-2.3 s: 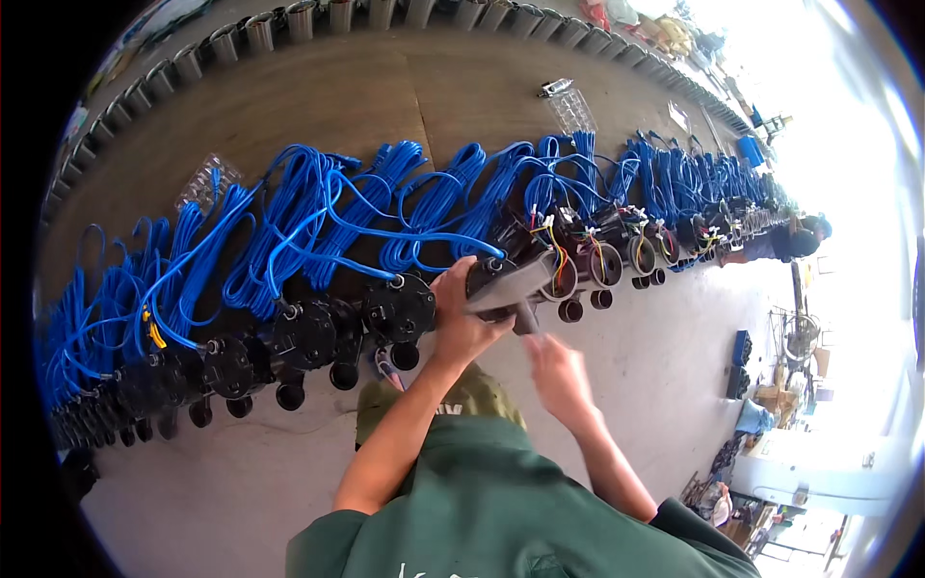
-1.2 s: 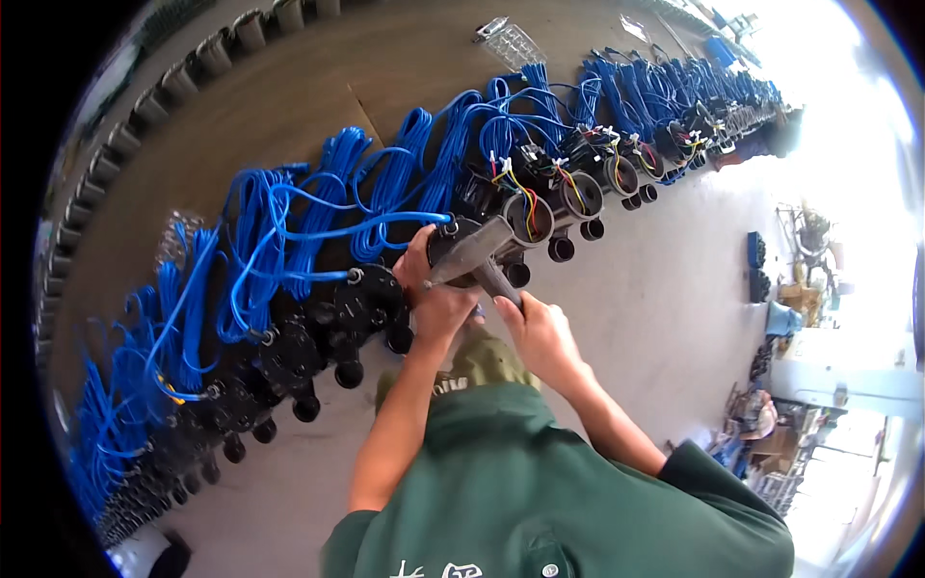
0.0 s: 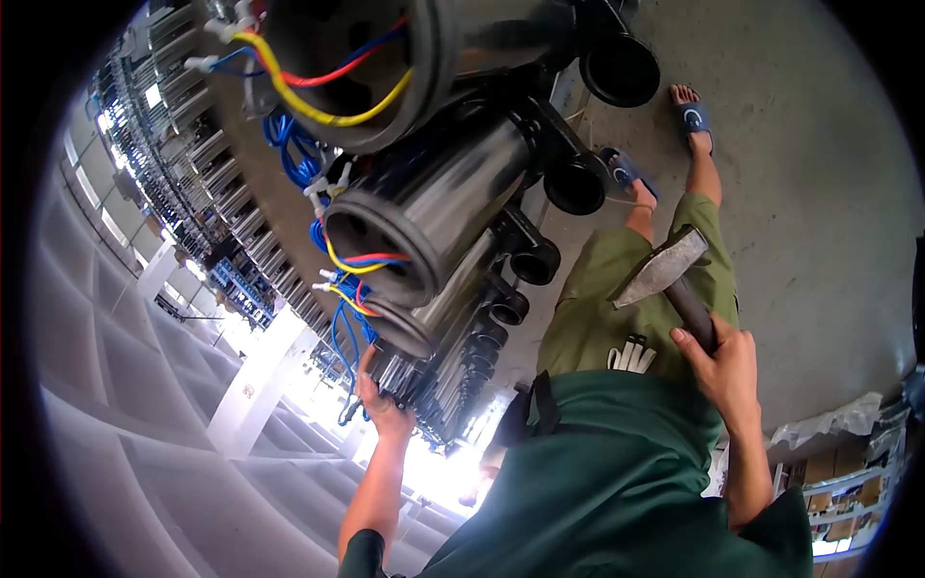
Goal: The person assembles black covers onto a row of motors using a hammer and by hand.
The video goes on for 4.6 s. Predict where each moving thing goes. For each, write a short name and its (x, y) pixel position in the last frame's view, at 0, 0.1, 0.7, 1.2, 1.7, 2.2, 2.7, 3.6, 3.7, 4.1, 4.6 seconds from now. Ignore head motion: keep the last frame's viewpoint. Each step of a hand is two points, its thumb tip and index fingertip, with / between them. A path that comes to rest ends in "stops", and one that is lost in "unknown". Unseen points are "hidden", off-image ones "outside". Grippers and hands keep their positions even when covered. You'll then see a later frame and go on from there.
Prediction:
steel hammer with dark handle: (671, 280) (670, 283) (754, 341) (609, 341) (581, 360) (512, 342) (506, 343) (492, 342) (446, 348) (429, 342) (461, 344)
motor with black cover and blue cable: (408, 373) (409, 376) (425, 339) (492, 260) (507, 257) (501, 266) (492, 271) (487, 286) (488, 283) (503, 265) (493, 277)
left hand: (356, 377)/(373, 349) (355, 382)/(375, 352) (399, 346)/(396, 329) (548, 285)/(536, 279) (554, 254)/(533, 238) (562, 279)/(532, 262) (547, 271)/(515, 257) (535, 282)/(502, 270) (529, 274)/(502, 265) (551, 267)/(524, 254) (536, 273)/(505, 259)
right hand: (675, 333)/(707, 346) (677, 334)/(710, 344) (752, 393)/(781, 389) (622, 402)/(685, 418) (585, 400)/(626, 411) (526, 394)/(572, 393) (523, 392)/(564, 394) (509, 389)/(549, 394) (470, 392)/(516, 402) (454, 383)/(501, 395) (480, 383)/(521, 399)

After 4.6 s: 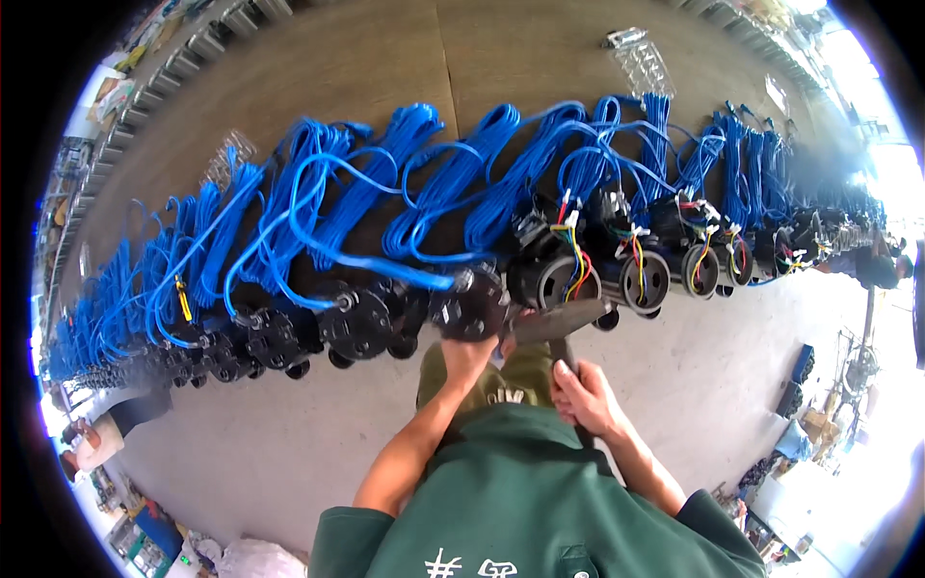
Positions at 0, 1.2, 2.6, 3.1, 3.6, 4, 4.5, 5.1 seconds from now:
steel hammer with dark handle: (558, 331) (531, 353) (579, 386) (563, 350) (531, 320) (644, 377) (618, 376) (561, 330)
motor with black cover and blue cable: (468, 303) (469, 301) (472, 290) (477, 291) (476, 286) (479, 293) (474, 306) (470, 297)
left hand: (498, 329)/(484, 303) (494, 331)/(486, 308) (468, 368)/(440, 338) (513, 330)/(426, 260) (510, 318)/(439, 261) (481, 371)/(453, 340) (504, 335)/(487, 313) (503, 334)/(489, 311)
right hand: (557, 361)/(562, 387) (557, 361)/(564, 355) (566, 402)/(578, 394) (568, 407)/(569, 420) (551, 375)/(554, 391) (611, 386)/(610, 401) (589, 392)/(592, 400) (558, 354)/(560, 367)

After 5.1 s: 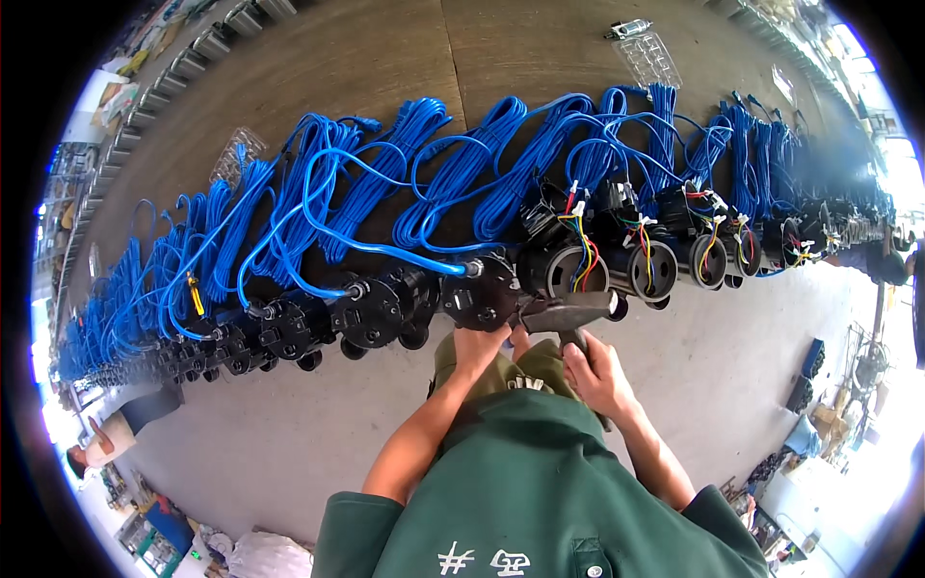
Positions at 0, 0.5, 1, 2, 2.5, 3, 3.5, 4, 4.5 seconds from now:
steel hammer with dark handle: (569, 321) (559, 318) (716, 284) (725, 254) stops
black motor cover with blue cable: (546, 212) (546, 212) (546, 212) (581, 211) (602, 201) (626, 209) (618, 220) (599, 225) (620, 209)
left hand: (513, 327)/(499, 304) (505, 326)/(491, 306) (532, 361)/(521, 365) (612, 240)/(651, 202) (608, 247)/(579, 183) (611, 254)/(589, 265) (617, 282)/(608, 276) (592, 257)/(576, 258) (604, 245)/(587, 240)
right hand: (567, 345)/(569, 358) (559, 349)/(557, 357) (711, 309)/(730, 297) (661, 157)/(597, 185) (616, 179)/(596, 186) (643, 180)/(621, 182) (628, 189)/(611, 198) (604, 190)/(592, 200) (626, 171)/(610, 181)

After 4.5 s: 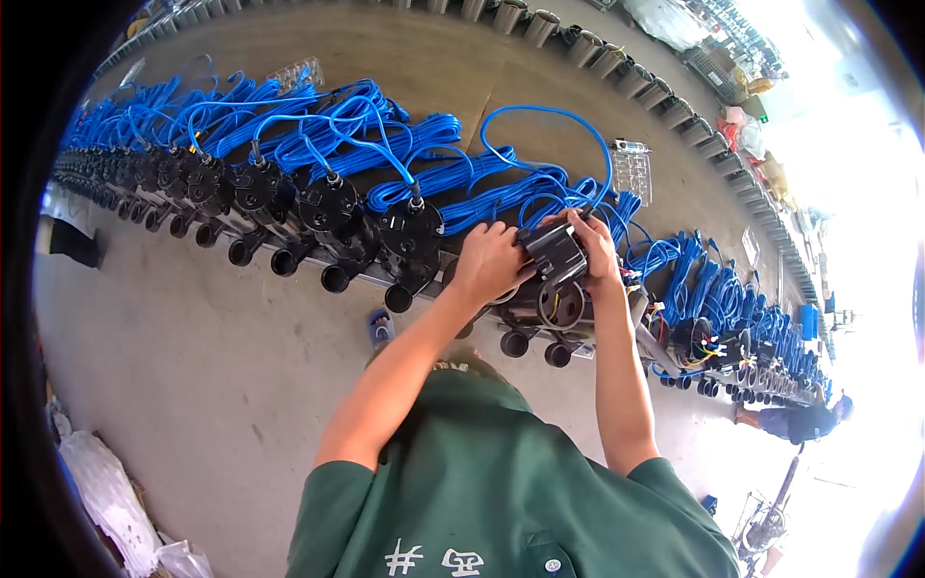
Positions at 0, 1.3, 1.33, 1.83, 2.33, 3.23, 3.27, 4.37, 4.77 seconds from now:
steel hammer with dark handle: (645, 332) (645, 332) (645, 332) (645, 332) (622, 331) (626, 382) (614, 379) (582, 335) (506, 292)
black motor cover with blue cable: (555, 253) (505, 270) (505, 271) (481, 279) (479, 287) (472, 293) (472, 293) (476, 289) (500, 289)
steel cylindrical motor body: (494, 293) (494, 293) (494, 293) (494, 293) (482, 301) (500, 272) (500, 272) hidden hidden
left hand: (530, 269)/(518, 261) (460, 282)/(465, 256) (460, 276)/(466, 253) (486, 255)/(490, 246) (487, 272)/(488, 248) (488, 282)/(489, 247) (489, 282)/(489, 247) (496, 285)/(489, 242) (505, 319)/(497, 252)
right hand: (570, 211)/(555, 217) (513, 235)/(506, 237) (511, 237)/(505, 238) (496, 248)/(495, 234) (640, 310)/(642, 293) (610, 368)/(610, 372) (597, 371)/(596, 376) (578, 326)/(580, 323) (513, 315)/(529, 312)

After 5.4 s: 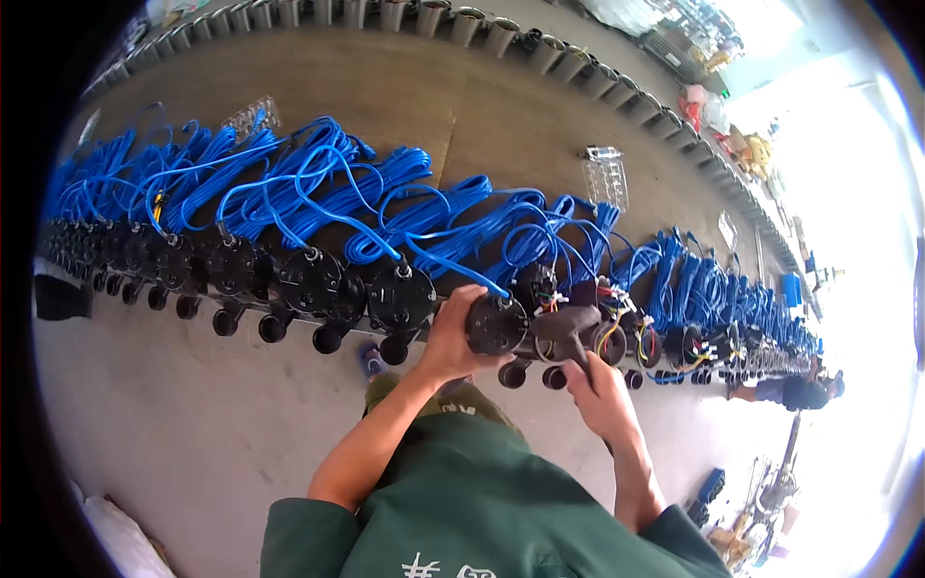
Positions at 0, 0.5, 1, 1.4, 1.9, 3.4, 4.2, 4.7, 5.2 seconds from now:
steel hammer with dark handle: (568, 329) (536, 326) (586, 343) (564, 373) (594, 365) (569, 366) (560, 379) (565, 382) (530, 341)
black motor cover with blue cable: (496, 324) (494, 323) (487, 324) (443, 345) (436, 348) (455, 335) (455, 334) (453, 331) (465, 320)
steel cylindrical motor body: hidden hidden hidden (453, 323) (443, 320) (436, 335) (444, 320) (440, 325) (454, 337)
left hand: (506, 354)/(487, 290) (504, 355)/(485, 299) (491, 361)/(462, 303) (459, 378)/(447, 361) (451, 373)/(441, 371) (456, 371)/(449, 350) (463, 379)/(451, 360) (457, 376)/(452, 349) (469, 373)/(447, 351)
right hand: (571, 366)/(578, 377) (545, 363)/(544, 373) (577, 369)/(572, 387) (569, 388)/(558, 408) (596, 375)/(581, 406) (569, 381)/(565, 406) (553, 398)/(556, 412) (556, 403)/(560, 414) (544, 366)/(552, 364)

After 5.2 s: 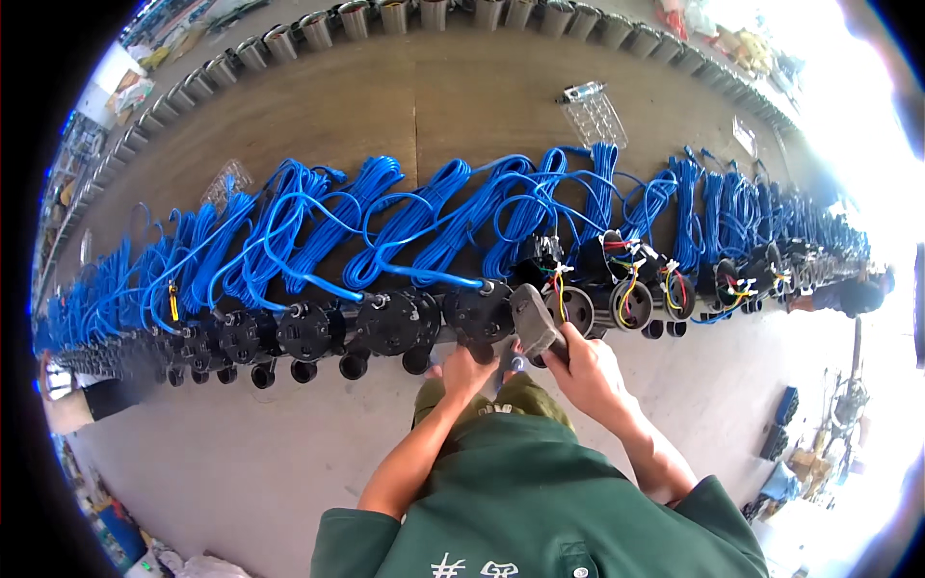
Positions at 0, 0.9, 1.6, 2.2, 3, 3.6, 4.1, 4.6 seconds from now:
steel hammer with dark handle: (538, 325) (663, 299) (678, 294) (688, 286) stops
black motor cover with blue cable: (539, 257) (539, 257) (534, 226) (609, 266) (579, 282) (592, 280) (590, 288) (588, 286)
left hand: (499, 359)/(474, 343) (566, 343)/(557, 329) (522, 235)/(523, 218) (570, 282)/(583, 293) (580, 325)/(558, 300) (578, 323)/(546, 297) (560, 320)/(547, 295) (559, 316)/(554, 291)
right hand: (549, 355)/(560, 349) (672, 330)/(687, 328) (671, 324)/(675, 304) (609, 222)/(589, 249) (582, 240)/(571, 257) (594, 238)/(578, 256) (596, 244)/(579, 260) (593, 247)/(577, 258)

